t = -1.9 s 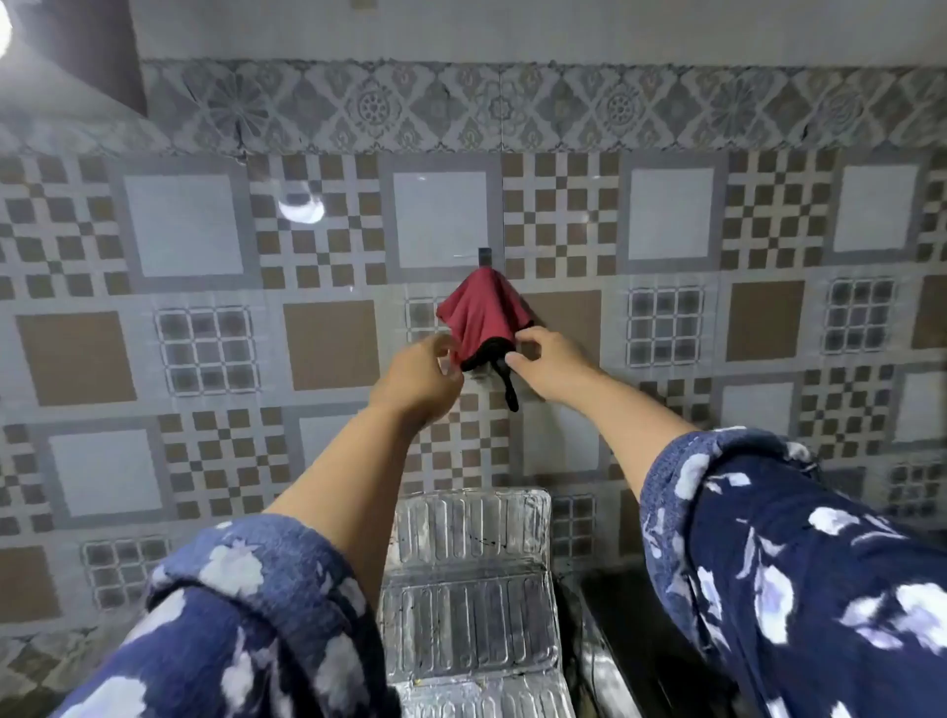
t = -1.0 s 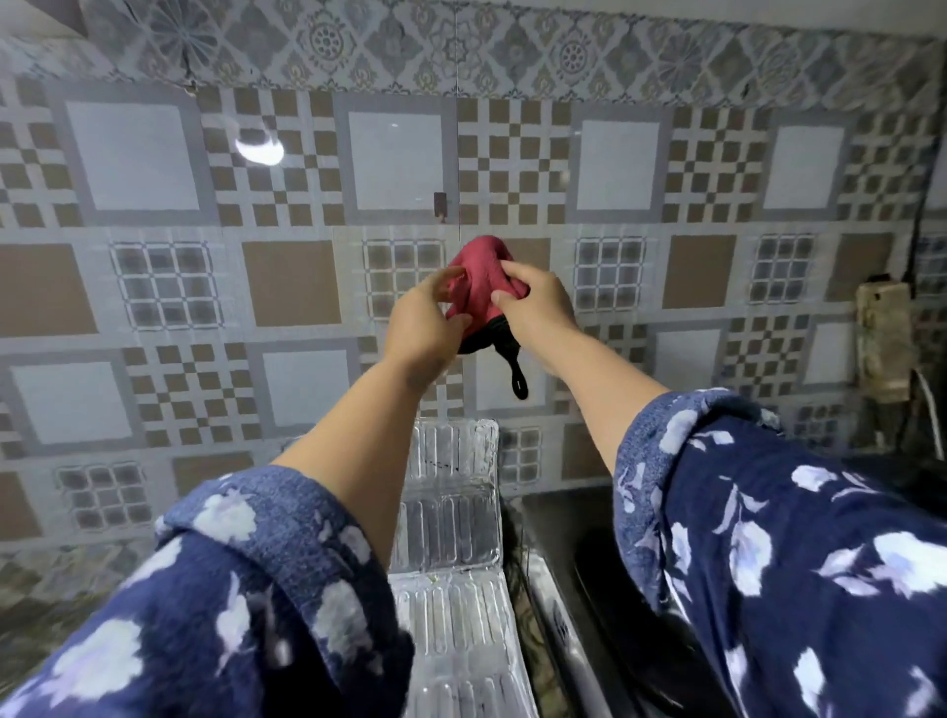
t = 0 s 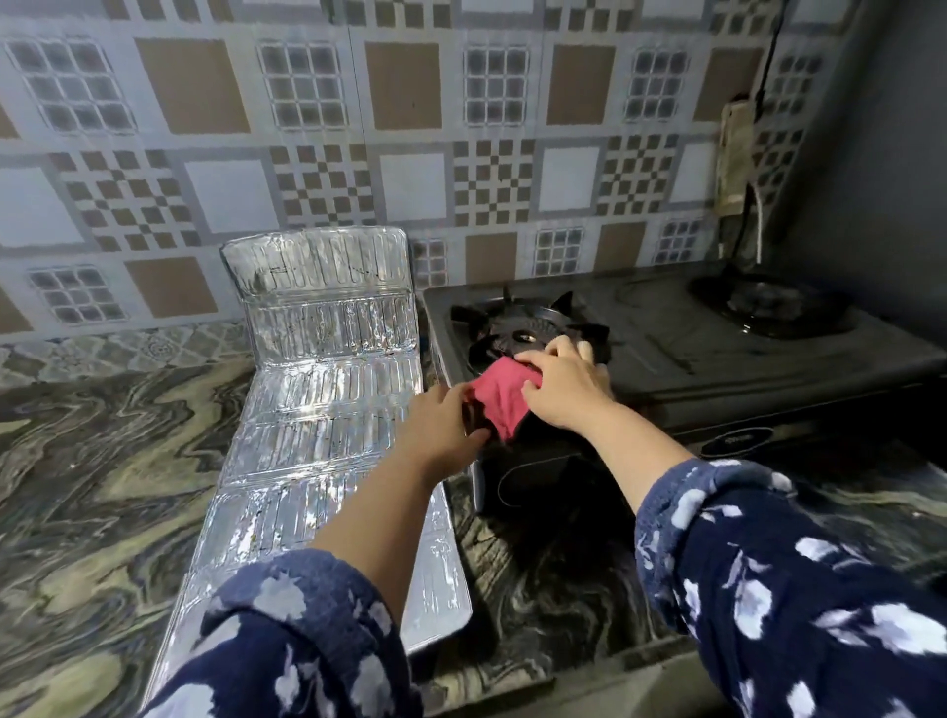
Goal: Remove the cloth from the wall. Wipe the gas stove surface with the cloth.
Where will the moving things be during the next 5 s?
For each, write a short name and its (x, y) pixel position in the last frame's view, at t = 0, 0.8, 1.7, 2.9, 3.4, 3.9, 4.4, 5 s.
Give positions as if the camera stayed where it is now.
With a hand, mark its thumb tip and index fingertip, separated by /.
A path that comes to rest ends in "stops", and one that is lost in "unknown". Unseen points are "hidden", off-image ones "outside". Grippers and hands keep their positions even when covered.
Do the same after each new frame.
red cloth with black trim: (506, 397) (529, 390) (603, 393) (700, 364) (762, 357) (837, 343) (875, 327) (746, 345)
left hand: (485, 428)/(472, 381) (498, 423)/(488, 382) (587, 412)/(561, 383) (670, 379)/(649, 373) (740, 370)/(726, 361) (781, 342)/(763, 340) (788, 339)/(773, 345) (701, 345)/(699, 344)
right hand: (526, 376)/(517, 353) (511, 403)/(505, 382) (605, 399)/(583, 381) (698, 374)/(676, 355) (762, 360)/(746, 343) (840, 343)/(824, 327) (873, 331)/(861, 323) (739, 354)/(726, 335)

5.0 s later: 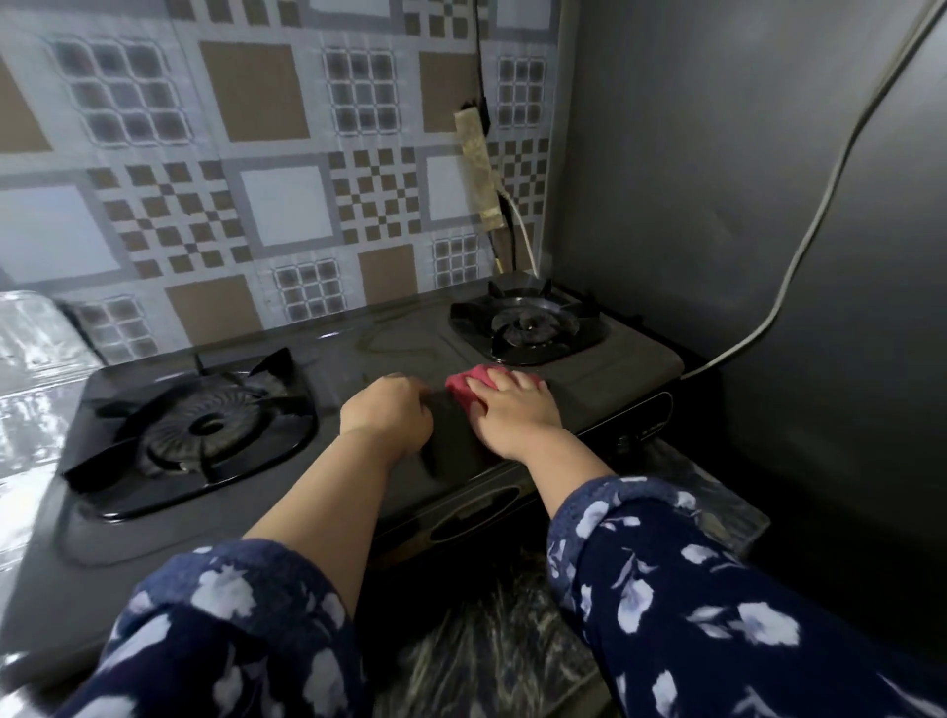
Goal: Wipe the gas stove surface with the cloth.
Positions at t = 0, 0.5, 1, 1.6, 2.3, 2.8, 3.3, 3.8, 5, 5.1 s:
red cloth with black trim: (482, 386) (362, 385) (323, 343) (368, 327) (384, 330) (397, 307) (456, 290) (485, 283) (192, 359) (160, 365)
left hand: (419, 401)/(429, 395) (308, 397)/(310, 382) (320, 375)/(299, 387) (323, 366)/(321, 371) (365, 351)/(349, 330) (404, 337)/(367, 312) (403, 339)/(368, 311) (404, 340)/(369, 313) (166, 393)/(123, 398) (169, 395)/(129, 399)
right hand: (473, 401)/(467, 376) (341, 405)/(335, 388) (315, 349)/(307, 336) (359, 330)/(356, 319) (380, 334)/(370, 321) (399, 316)/(380, 295) (457, 295)/(445, 281) (485, 285)/(478, 278) (196, 371)/(181, 367) (167, 374)/(154, 366)

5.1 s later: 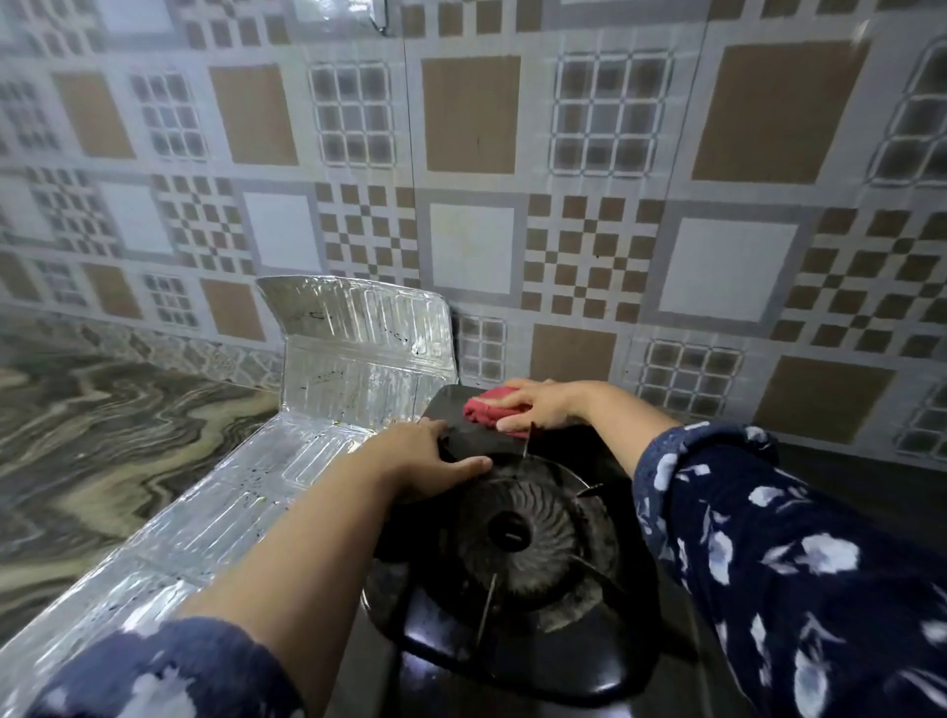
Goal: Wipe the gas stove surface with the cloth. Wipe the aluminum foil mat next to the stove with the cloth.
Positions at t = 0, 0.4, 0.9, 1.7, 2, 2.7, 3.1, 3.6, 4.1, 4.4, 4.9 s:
red cloth with black trim: (494, 407) (475, 388) (571, 395) (2, 684) outside (68, 646) outside (97, 692) outside outside (133, 673)
left hand: (488, 463)/(455, 436) (486, 456)/(457, 431) (492, 452)/(449, 416) outside outside outside outside outside outside/(1, 689) outside/(13, 704) outside/(10, 706)
right hand: (496, 423)/(489, 402) (464, 400)/(468, 391) (570, 398)/(550, 388) outside/(5, 657) outside (29, 659)/(55, 609) outside (47, 710)/(84, 649) outside outside/(182, 659) (87, 687)/(120, 627)

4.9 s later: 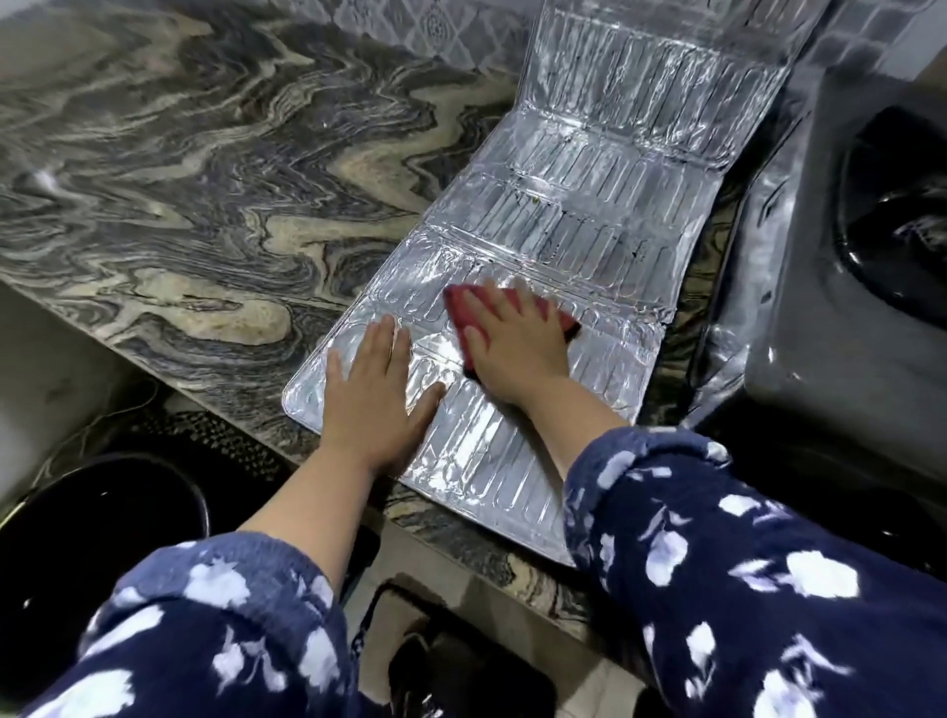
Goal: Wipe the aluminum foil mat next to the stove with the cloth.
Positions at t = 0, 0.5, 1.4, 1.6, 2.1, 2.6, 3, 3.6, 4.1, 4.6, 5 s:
red cloth with black trim: (491, 318) (484, 285) (453, 238) (433, 294) (422, 341) (427, 334) (460, 260) (528, 253) (490, 289) (518, 266) (615, 295)
ribbed aluminum foil mat: (589, 200) (589, 200) (558, 194) (549, 198) (544, 232) (552, 227) (555, 233) (564, 235) (546, 243) (550, 242) (553, 248)
left hand: (439, 378)/(401, 323) (442, 379)/(403, 319) (406, 348)/(371, 265) (399, 354)/(368, 271) (377, 401)/(353, 311) (403, 293)/(412, 253) (406, 304)/(412, 248) (409, 303)/(409, 244) (397, 313)/(402, 250) (448, 276)/(457, 237) (448, 279)/(455, 239)
right hand: (467, 319)/(465, 282) (464, 288)/(472, 255) (431, 232)/(442, 203) (413, 292)/(422, 257) (400, 340)/(410, 306) (408, 334)/(416, 306) (437, 252)/(455, 223) (509, 243)/(536, 222) (460, 285)/(491, 254) (497, 261)/(508, 232) (592, 285)/(621, 260)

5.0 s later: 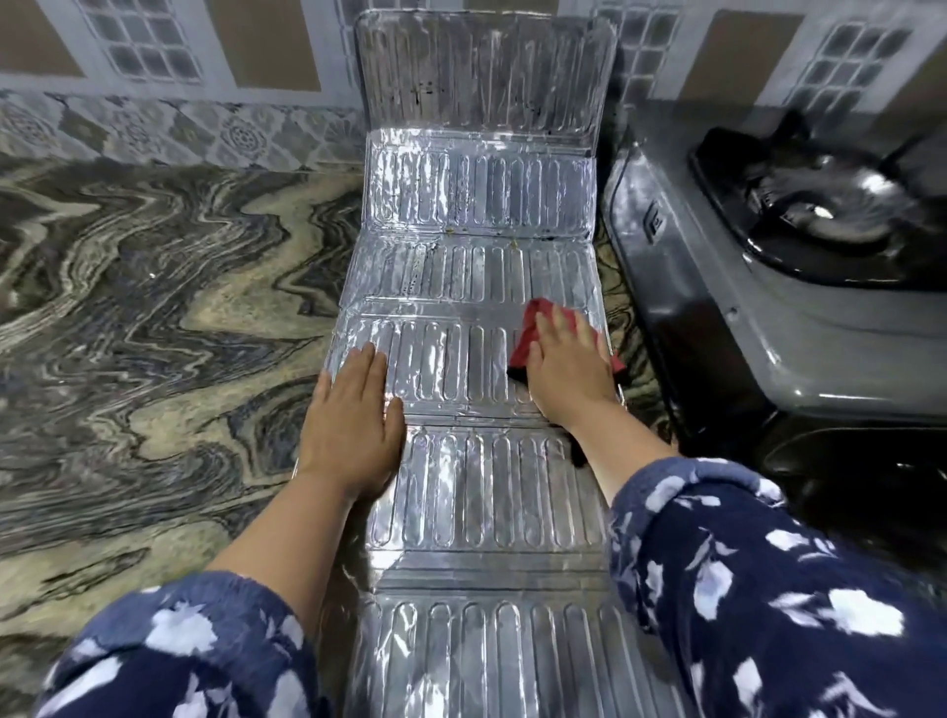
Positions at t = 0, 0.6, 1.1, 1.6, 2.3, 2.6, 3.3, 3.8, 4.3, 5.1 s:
red cloth with black trim: (556, 340) (523, 452) (515, 424) (542, 458) (517, 317) (422, 350) (384, 372) (488, 398) (449, 374) (470, 270)
ribbed aluminum foil mat: (471, 315) (462, 362) (451, 367) (459, 382) (458, 385) (462, 387) (484, 414) (477, 422) (478, 418) (456, 427)
left hand: (398, 397)/(378, 348) (380, 471)/(357, 409) (381, 502)/(348, 432) (392, 487)/(349, 422) (397, 443)/(335, 379) (398, 447)/(337, 380) (411, 495)/(342, 417) (422, 499)/(345, 418) (363, 339)/(330, 296) (355, 341)/(331, 297)
right hand: (535, 340)/(544, 306) (495, 482)/(475, 431) (481, 442)/(474, 390) (513, 480)/(500, 419) (483, 317)/(497, 282) (392, 367)/(375, 328) (358, 397)/(329, 360) (459, 414)/(447, 367) (425, 386)/(409, 342) (447, 273)/(448, 242)

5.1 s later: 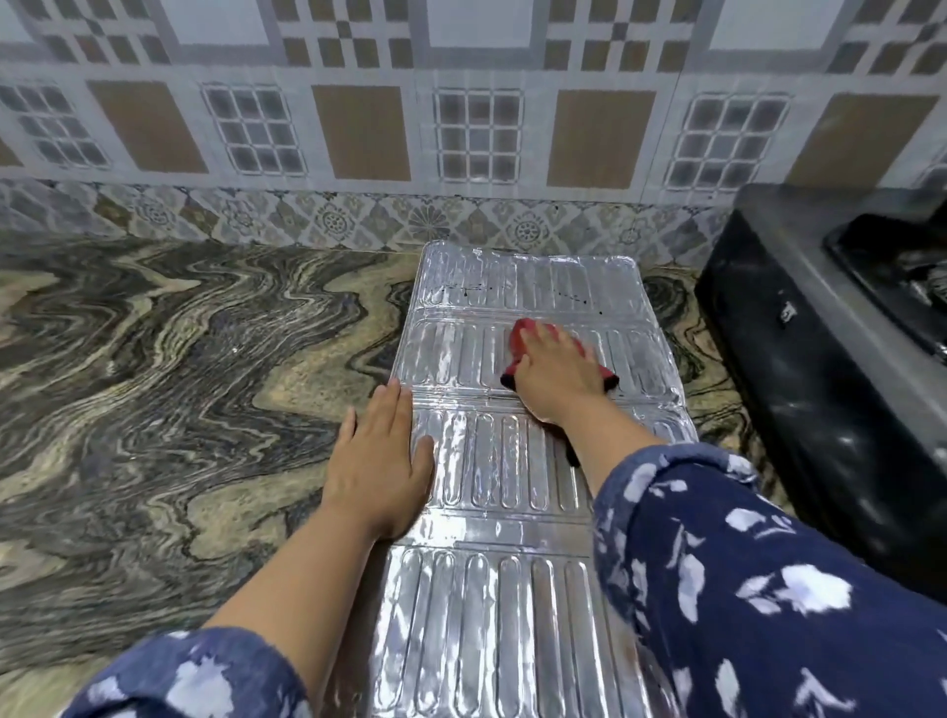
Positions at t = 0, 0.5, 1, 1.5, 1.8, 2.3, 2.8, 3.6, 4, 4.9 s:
red cloth with black trim: (550, 355) (459, 404) (594, 370) (621, 391) (635, 348) (544, 311) (528, 295) (536, 376) (552, 411) (572, 464)
ribbed aluminum foil mat: (525, 530) (532, 562) stops
left hand: (427, 433)/(404, 380) (428, 455)/(405, 396) (429, 456)/(405, 395) (494, 384)/(462, 334) (501, 392)/(474, 337) (502, 390)/(470, 331) (502, 387)/(451, 327) (506, 391)/(455, 336) (512, 408)/(467, 358) (526, 431)/(549, 415)
right hand: (527, 358)/(527, 324) (432, 419)/(413, 378) (572, 369)/(572, 337) (583, 397)/(596, 355) (607, 343)/(628, 317) (519, 311)/(512, 285) (502, 295)/(506, 269) (521, 381)/(491, 374) (562, 431)/(541, 398) (590, 439)/(558, 418)

